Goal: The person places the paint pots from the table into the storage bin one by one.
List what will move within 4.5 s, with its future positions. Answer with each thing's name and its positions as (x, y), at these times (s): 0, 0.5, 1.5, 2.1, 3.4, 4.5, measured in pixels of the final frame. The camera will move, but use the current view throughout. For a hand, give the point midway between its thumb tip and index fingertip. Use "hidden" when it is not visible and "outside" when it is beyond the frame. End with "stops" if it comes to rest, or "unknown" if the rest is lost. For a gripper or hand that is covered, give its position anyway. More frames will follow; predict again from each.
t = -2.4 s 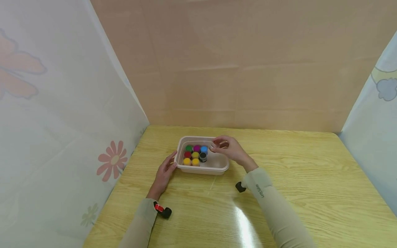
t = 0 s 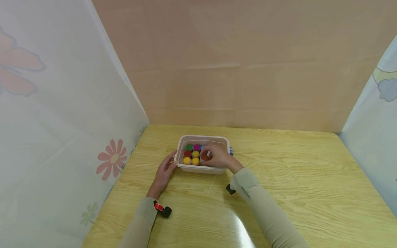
right hand: (204, 162) (205, 163) (205, 164) (205, 164) (225, 140) (232, 150)

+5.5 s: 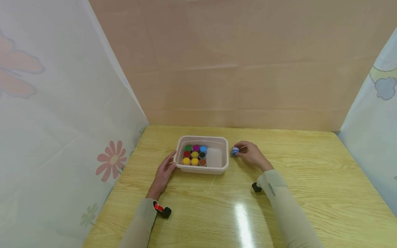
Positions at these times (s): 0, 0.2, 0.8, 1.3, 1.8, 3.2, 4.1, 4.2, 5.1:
dark blue paint pot: (234, 151) (235, 150) (237, 146) (238, 142) (238, 140) (233, 138) (223, 141) (222, 141) (215, 143)
right hand: (239, 151) (240, 151) (241, 146) (240, 140) (241, 138) (236, 137) (227, 139) (226, 140) (217, 142)

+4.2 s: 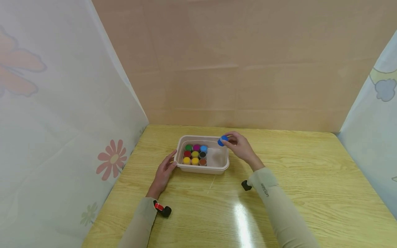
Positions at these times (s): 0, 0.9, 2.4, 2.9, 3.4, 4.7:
dark blue paint pot: (223, 141) (215, 143) (212, 147) (211, 149) stops
right hand: (226, 140) (217, 142) (213, 147) (213, 150) (212, 152) (214, 148)

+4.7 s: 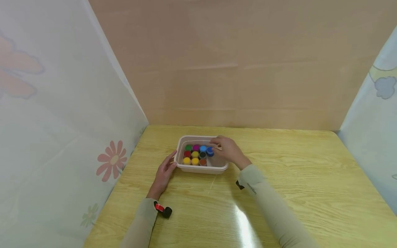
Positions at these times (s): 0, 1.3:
right hand: (214, 148) (228, 155)

